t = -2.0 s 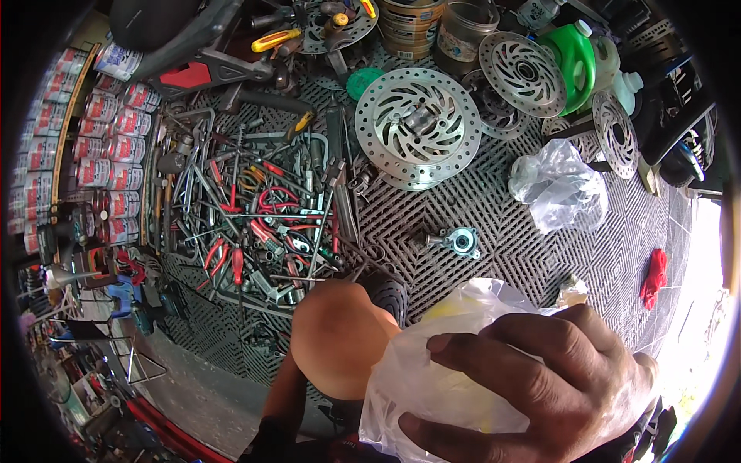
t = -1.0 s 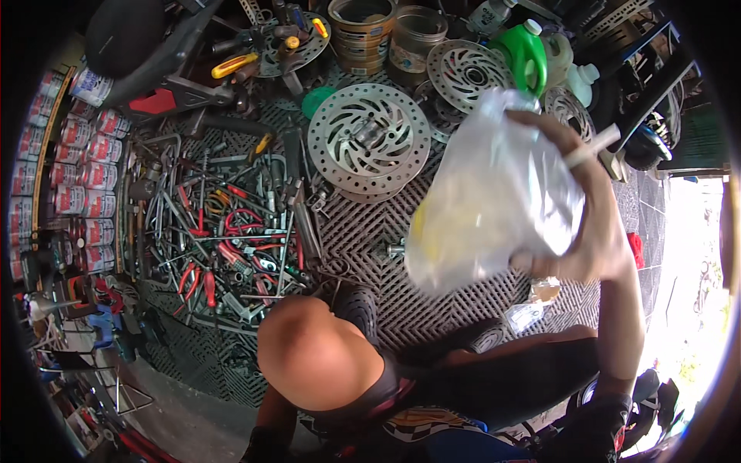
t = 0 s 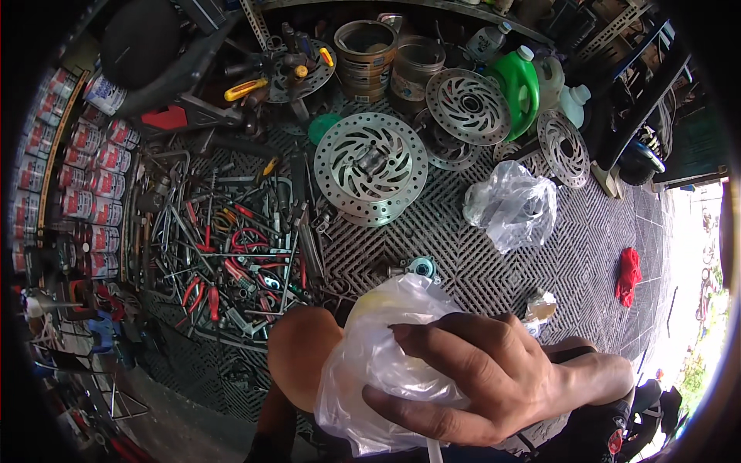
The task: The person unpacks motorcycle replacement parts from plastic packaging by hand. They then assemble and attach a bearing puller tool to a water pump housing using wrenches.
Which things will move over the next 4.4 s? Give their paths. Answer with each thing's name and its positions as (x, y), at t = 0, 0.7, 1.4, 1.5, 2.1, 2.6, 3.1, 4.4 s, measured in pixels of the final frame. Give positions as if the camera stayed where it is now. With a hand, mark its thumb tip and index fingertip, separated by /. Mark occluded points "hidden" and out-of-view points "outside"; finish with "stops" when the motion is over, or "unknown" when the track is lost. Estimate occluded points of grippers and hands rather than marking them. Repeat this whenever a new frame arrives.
drink cup in clear plastic bag: (391, 361) (405, 356) (397, 332) (394, 323) (395, 59) (376, 89) (380, 100) (380, 100)
left hand: (392, 304)/(388, 294) (355, 339)/(353, 331) (315, 336)/(314, 326) (311, 335)/(311, 325) (343, 336)/(344, 332) (352, 347)/(349, 347) (346, 356)/(342, 353) (401, 277)/(410, 254)
right hand: (415, 380)/(367, 388) (427, 416)/(377, 431) (431, 400)/(361, 411) (427, 393)/(357, 399) (401, 100)/(425, 23) (378, 112)/(390, 75) (435, 276)/(434, 239) (498, 280)/(474, 272)

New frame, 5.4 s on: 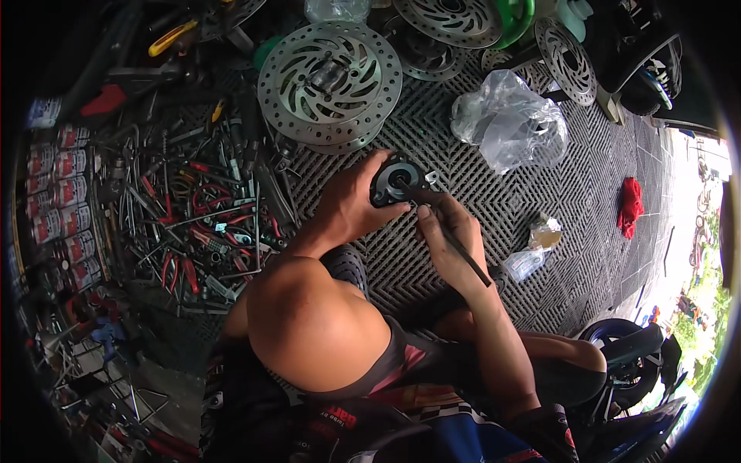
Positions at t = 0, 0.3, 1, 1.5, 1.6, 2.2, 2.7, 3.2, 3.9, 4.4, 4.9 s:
metal water pump housing: (397, 183) (394, 185) (418, 207) (436, 224) (435, 224) (426, 225) (423, 227) (396, 182) (456, 119) (500, 76) (477, 104)
slim dark metal tool: (447, 234) (438, 237) hidden hidden hidden hidden hidden (393, 249) (399, 247) (401, 246) (436, 232)
left hand: (405, 207)/(393, 152) (401, 207)/(390, 157) (415, 253)/(439, 179) (416, 255)/(450, 205) (415, 254)/(449, 203) (404, 255)/(442, 205) (403, 257)/(439, 206) (407, 229)/(410, 147) (422, 214)/(407, 175) (513, 124)/(494, 58) (499, 134)/(491, 58)
right hand: (423, 208)/(419, 202) (415, 211)/(415, 202) (466, 212)/(431, 200) (477, 218)/(429, 196) (481, 217)/(430, 193) (467, 217)/(424, 198) (460, 216)/(425, 200) (462, 208)/(449, 217) (417, 253)/(409, 261) (422, 202)/(413, 202) (431, 193)/(431, 198)

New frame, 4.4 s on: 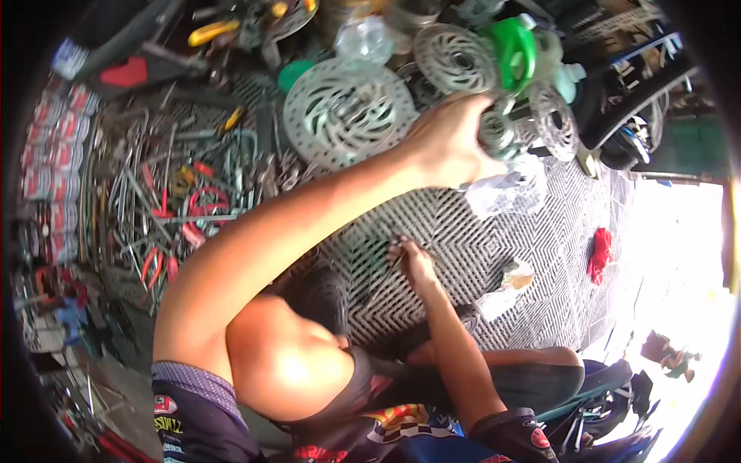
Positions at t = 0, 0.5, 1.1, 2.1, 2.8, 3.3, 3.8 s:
metal water pump housing: (500, 131) (479, 152) (468, 176) (460, 300) (630, 424) hidden hidden
slim dark metal tool: (382, 278) (417, 268) (438, 263) (438, 263) hidden hidden hidden
left hand: (506, 171)/(498, 114) (492, 179)/(496, 115) (473, 200)/(473, 146) (464, 328)/(462, 282) (636, 435)/(628, 416) unknown
right hand: (406, 238)/(397, 237) (417, 230)/(415, 236) (508, 311)/(504, 284) (430, 312)/(433, 318) outside outside unknown

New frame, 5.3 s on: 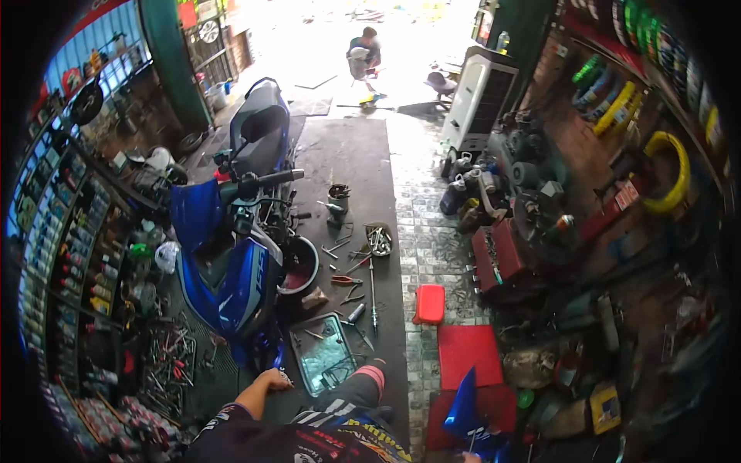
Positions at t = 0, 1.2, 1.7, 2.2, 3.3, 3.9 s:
metal water pump housing: (284, 377) (358, 348) (383, 317) (372, 330) (381, 322) (375, 330)
left hand: (292, 389)/(283, 388) (372, 322)/(363, 333) (392, 312)/(377, 317) (379, 326)/(361, 331) (386, 314)/(373, 326) (378, 322)/(372, 332)
right hand: (457, 453)/(458, 452) (398, 270)/(404, 271) (377, 276)/(375, 272) (374, 280)/(374, 278) (337, 272)/(339, 269) (377, 275)/(375, 272)

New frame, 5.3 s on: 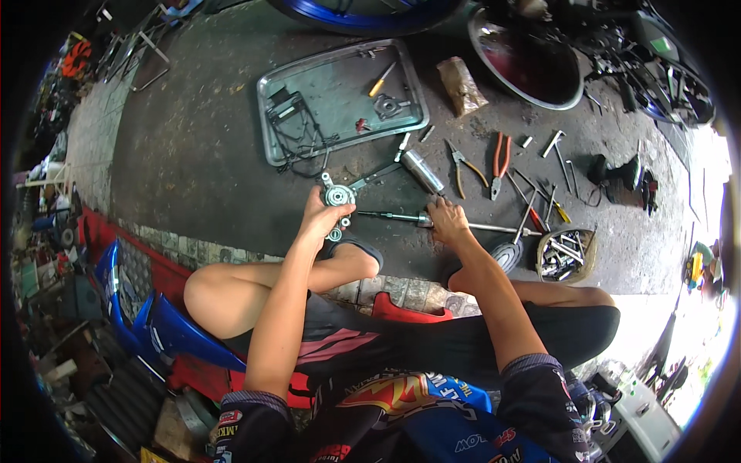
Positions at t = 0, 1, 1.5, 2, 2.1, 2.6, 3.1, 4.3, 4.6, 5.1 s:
metal water pump housing: (338, 199) (344, 217) (394, 255) (407, 255) (407, 251) (398, 252) (410, 258) (184, 177) (251, 149) (175, 296)
slide hammer bearing puller: (438, 221) (447, 224) (444, 223) (444, 223) (444, 223) (444, 223) (444, 223) (442, 218) (425, 175) (565, 90)
left hand: (353, 207)/(335, 192) (356, 228)/(342, 210) (385, 268)/(389, 239) (391, 265)/(403, 248) (389, 265)/(401, 245) (383, 257)/(403, 233) (396, 261)/(411, 238) (196, 182)/(165, 142) (251, 167)/(222, 126) (173, 301)/(156, 274)
right hand: (436, 230)/(433, 211) (396, 226)/(399, 215) (457, 189)/(460, 187) (472, 190)/(473, 192) (466, 193)/(467, 193) (482, 199)/(486, 197) (513, 203)/(514, 198) (446, 230)/(451, 212) (430, 191)/(439, 179) (574, 121)/(604, 127)

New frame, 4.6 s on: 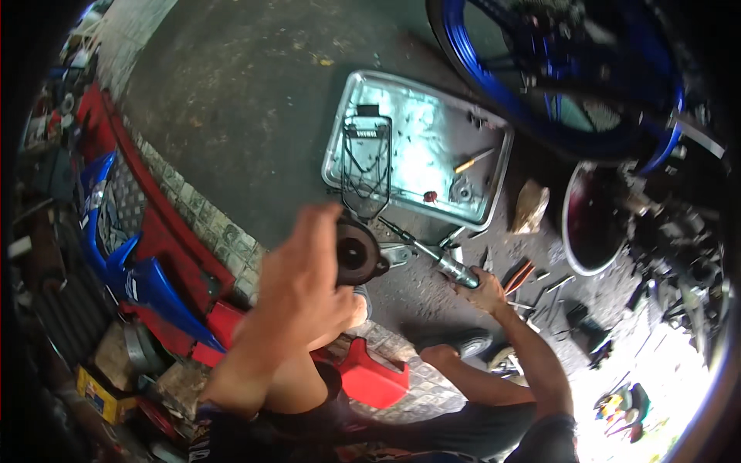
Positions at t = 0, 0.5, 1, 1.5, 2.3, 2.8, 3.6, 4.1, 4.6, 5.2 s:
metal water pump housing: (354, 251) (225, 404) (64, 212) hidden hidden outside (538, 6) stops
slide hammer bearing puller: (457, 271) (584, 418) (441, 151) hidden hidden (589, 32) (594, 39) stops
silver combination wrench: hidden hidden (567, 42) (567, 42) (567, 42) (567, 42) (567, 42) (566, 48) (571, 31) (578, 19)
left hand: (348, 274)/(333, 209) (261, 412)/(222, 365) (84, 193)/(86, 179) unknown
right hand: (455, 291)/(465, 279) (554, 437)/(578, 405) (314, 127)/(368, 166) unknown

